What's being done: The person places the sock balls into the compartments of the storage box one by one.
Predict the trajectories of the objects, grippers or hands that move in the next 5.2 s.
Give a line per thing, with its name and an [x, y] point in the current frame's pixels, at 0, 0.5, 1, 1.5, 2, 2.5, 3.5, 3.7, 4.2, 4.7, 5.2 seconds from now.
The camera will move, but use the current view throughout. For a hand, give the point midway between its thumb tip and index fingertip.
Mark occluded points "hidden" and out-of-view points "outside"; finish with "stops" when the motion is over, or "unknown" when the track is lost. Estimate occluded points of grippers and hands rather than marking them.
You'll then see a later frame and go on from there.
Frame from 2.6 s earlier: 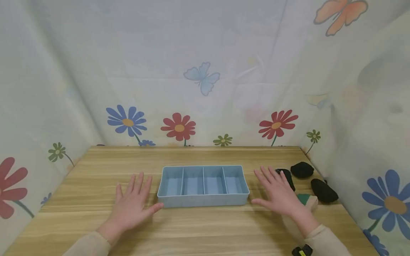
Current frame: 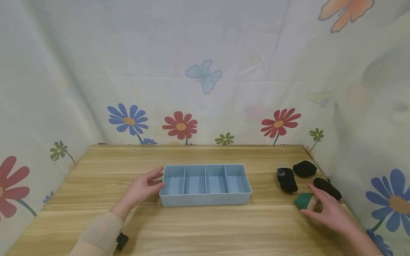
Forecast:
green and beige sock ball: [306, 202] [306, 202] [307, 202] [306, 202] [296, 195] [280, 190] [261, 178] [259, 176] [252, 174] [244, 177] [238, 179]
right hand: [298, 196] [298, 197] [298, 200] [296, 199] [286, 192] [271, 187] [253, 175] [251, 174] [244, 172] [236, 175] [231, 177]

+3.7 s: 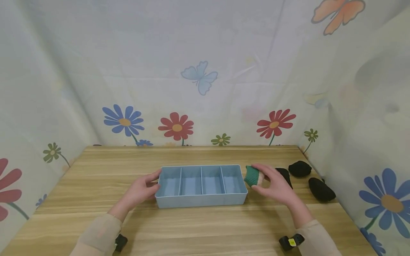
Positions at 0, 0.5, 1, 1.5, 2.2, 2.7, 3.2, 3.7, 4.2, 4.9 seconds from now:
green and beige sock ball: [254, 176] [247, 175] [240, 178] [234, 180] [231, 183] stops
right hand: [247, 174] [240, 173] [232, 176] [227, 177] [226, 176] [234, 173] [244, 174] [260, 172] [267, 169] [273, 171]

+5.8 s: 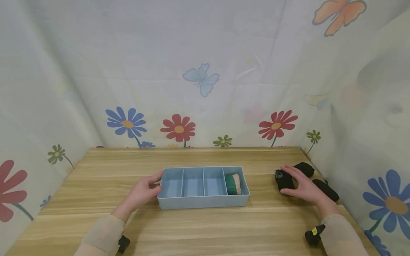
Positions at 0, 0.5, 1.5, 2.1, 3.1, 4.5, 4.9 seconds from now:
black sock ball with gray print: [285, 181] [285, 181] [285, 181] [284, 181] [275, 177] [252, 171] [243, 172]
right hand: [275, 177] [274, 179] [275, 179] [273, 179] [265, 176] [242, 170] [234, 171]

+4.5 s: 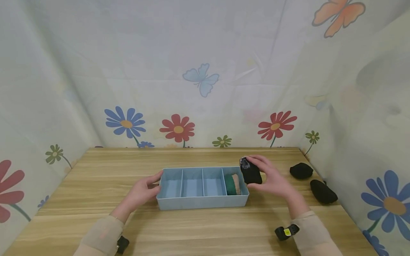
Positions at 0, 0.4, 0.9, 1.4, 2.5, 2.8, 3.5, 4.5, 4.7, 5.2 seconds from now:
black sock ball with gray print: [251, 171] [243, 172] [231, 176] [224, 177] [214, 180] [214, 180] [213, 185] stops
right hand: [242, 170] [234, 172] [223, 174] [215, 174] [205, 178] [205, 178] [211, 176] [239, 176] [245, 176] [261, 176]

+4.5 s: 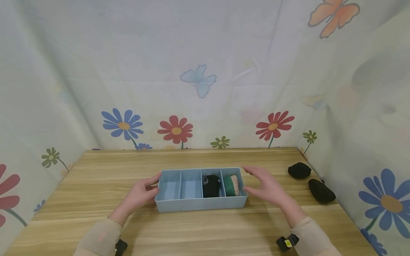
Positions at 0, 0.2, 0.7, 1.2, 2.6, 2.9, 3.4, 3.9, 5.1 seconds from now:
right hand: [238, 176] [243, 177] [260, 177] [277, 177] [305, 179] [307, 181] [306, 183] [305, 185] [304, 187]

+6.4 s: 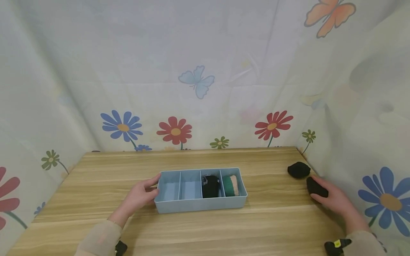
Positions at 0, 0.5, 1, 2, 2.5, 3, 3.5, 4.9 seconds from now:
oblong dark sock ball: [317, 188] [308, 183] [294, 178] [267, 170] [252, 170] [235, 171] [220, 175] [193, 181]
right hand: [304, 184] [296, 180] [283, 176] [258, 167] [243, 167] [225, 169] [211, 173] [184, 178]

